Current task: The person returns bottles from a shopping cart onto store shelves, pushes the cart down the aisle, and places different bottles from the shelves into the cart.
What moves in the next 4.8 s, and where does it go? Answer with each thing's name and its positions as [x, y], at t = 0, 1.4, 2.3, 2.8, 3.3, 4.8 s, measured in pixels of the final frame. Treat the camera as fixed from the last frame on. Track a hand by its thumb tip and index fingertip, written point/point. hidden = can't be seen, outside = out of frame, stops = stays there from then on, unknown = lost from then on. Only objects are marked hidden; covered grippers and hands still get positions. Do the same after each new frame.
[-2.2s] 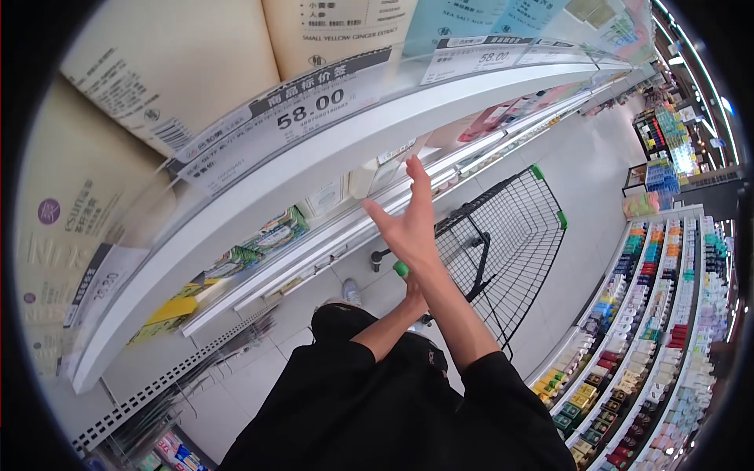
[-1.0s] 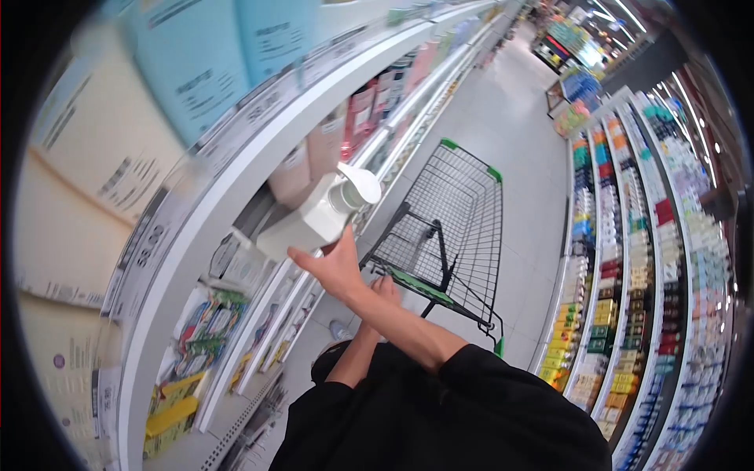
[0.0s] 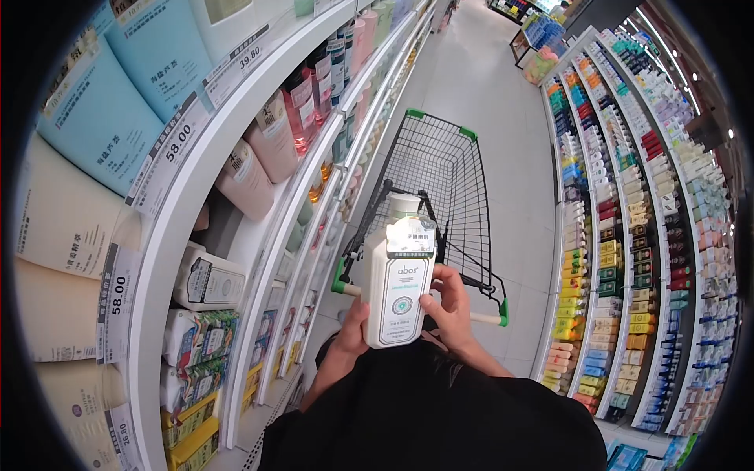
black wire shopping cart with green trim: [430, 200] [430, 200] [421, 182] [416, 179] [414, 181] [422, 197]
white rectangular pump bottle: [399, 283] [427, 282] [400, 222] [385, 220] [384, 217] [380, 214]
left hand: [361, 303]/[393, 282] [421, 314]/[404, 271] [355, 274]/[354, 265] [355, 279]/[353, 273] [355, 281]/[354, 277] [347, 251]/[345, 243]
right hand: [419, 299]/[427, 267] [429, 304]/[426, 269] [390, 221]/[407, 221] [374, 223]/[391, 221] [372, 221]/[390, 219] [420, 286]/[420, 271]

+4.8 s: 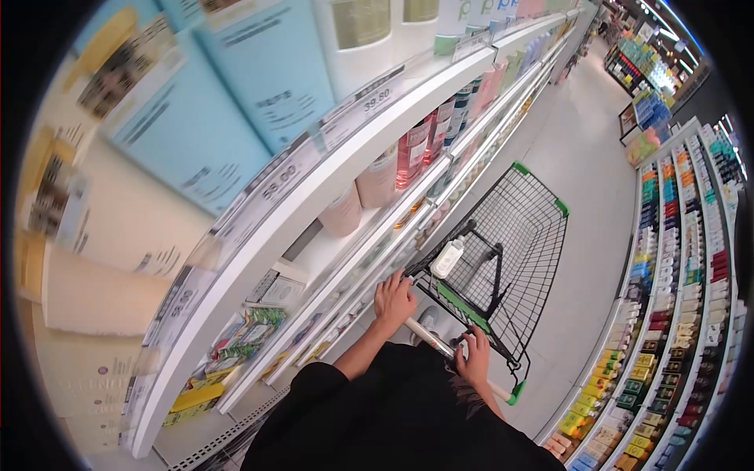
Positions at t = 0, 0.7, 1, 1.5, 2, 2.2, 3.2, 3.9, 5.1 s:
black wire shopping cart with green trim: [495, 265] [494, 266] [496, 268] [506, 263] [507, 263] [507, 263] [507, 263] [509, 239] [511, 245]
pale beige-pink pump bottle with tag: [341, 212] [337, 201] [334, 195] [365, 266] [444, 337] [447, 337] [502, 318] [476, 269] [487, 244]
left hand: [407, 293]/[409, 285] [359, 205]/[301, 187] [355, 203]/[309, 189] [391, 280]/[344, 265] [437, 361]/[436, 308] [440, 332]/[445, 298] [469, 323]/[480, 312] [437, 312]/[438, 295] [444, 290]/[445, 273]
right hand: [460, 349]/[466, 336] [466, 350]/[469, 339] [469, 351]/[472, 342] [472, 350]/[475, 342] [477, 387]/[454, 337] [457, 374]/[448, 340] [502, 327]/[502, 316] [468, 268]/[482, 271] [497, 328]/[507, 312]

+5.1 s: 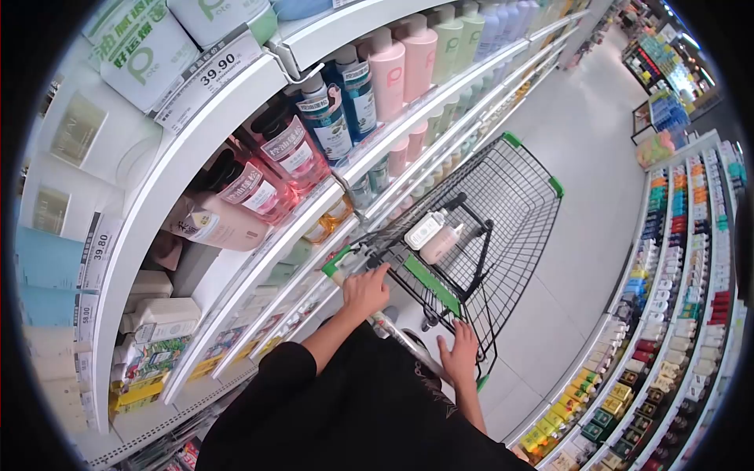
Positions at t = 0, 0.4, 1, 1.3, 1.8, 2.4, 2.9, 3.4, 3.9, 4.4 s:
black wire shopping cart with green trim: [477, 241] [478, 230] [494, 217] [508, 207] [531, 193] [545, 181] [560, 175] [565, 176] [562, 175] [581, 161]
pink pump bottle with P logo: [418, 61] [418, 61] [418, 61] [418, 61] [418, 61] [418, 61] [415, 71] [420, 69] [429, 60] [543, 120]
left hand: [381, 286]/[385, 266] [402, 271]/[410, 253] [438, 266]/[439, 245] [458, 258]/[457, 230] [487, 240]/[487, 221] [473, 124]/[470, 108] [413, 39]/[378, 48] [423, 42]/[393, 44] [433, 49]/[413, 42] [550, 105]/[524, 85]
right hand: [439, 339]/[456, 322] [461, 326]/[476, 310] [492, 315]/[503, 297] [509, 304]/[518, 285] [535, 286]/[541, 270] [551, 265]/[558, 246] [560, 260]/[567, 243] [561, 258]/[567, 241] [561, 258]/[567, 242] [565, 212]/[567, 192]

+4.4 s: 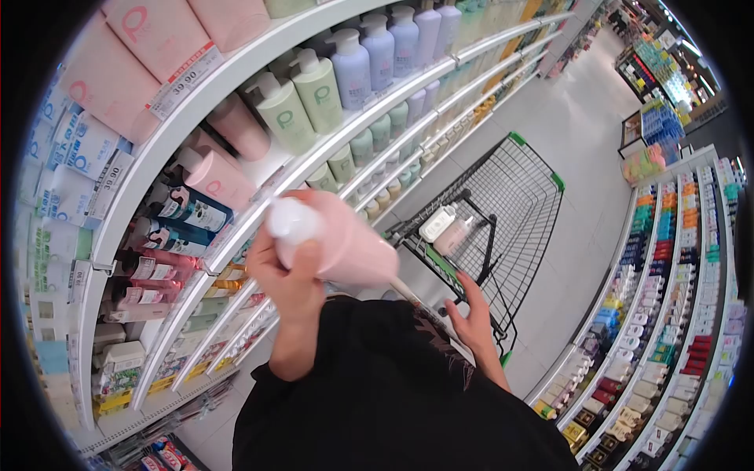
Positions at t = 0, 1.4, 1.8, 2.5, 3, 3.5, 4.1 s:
black wire shopping cart with green trim: [489, 233] [499, 232] [492, 228] [468, 236] [467, 235] [469, 220] [471, 220]
pink pump bottle with P logo: [336, 241] [506, 308] [502, 279] [454, 259] [452, 258] [463, 246] [463, 246]
left hand: [309, 242]/[293, 203] [429, 290]/[434, 269] [407, 307]/[418, 288] [387, 334]/[400, 317] [386, 333]/[399, 319] [396, 314]/[408, 296] [408, 284]/[414, 268]
right hand: [446, 304]/[459, 275] [501, 311]/[491, 310] [496, 283]/[489, 288] [444, 266]/[446, 273] [442, 271]/[450, 274] [450, 275]/[458, 271] [436, 306]/[439, 293]

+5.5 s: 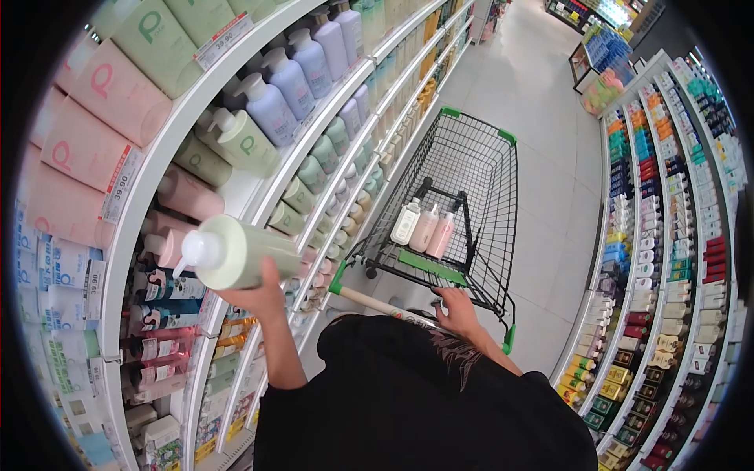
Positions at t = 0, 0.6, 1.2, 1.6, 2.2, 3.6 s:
light green pump bottle with P logo: [242, 254] [408, 288] [412, 294] [407, 296] stops
left hand: [257, 254]/[199, 267] [385, 267]/[395, 246] [397, 280]/[401, 254] [409, 295]/[401, 260] [424, 301]/[399, 260] [418, 300]/[394, 258]
right hand: [440, 308]/[436, 292] [419, 316]/[419, 280] [428, 320]/[423, 288] [421, 322]/[418, 291] [420, 324]/[418, 289] [414, 320]/[414, 287]

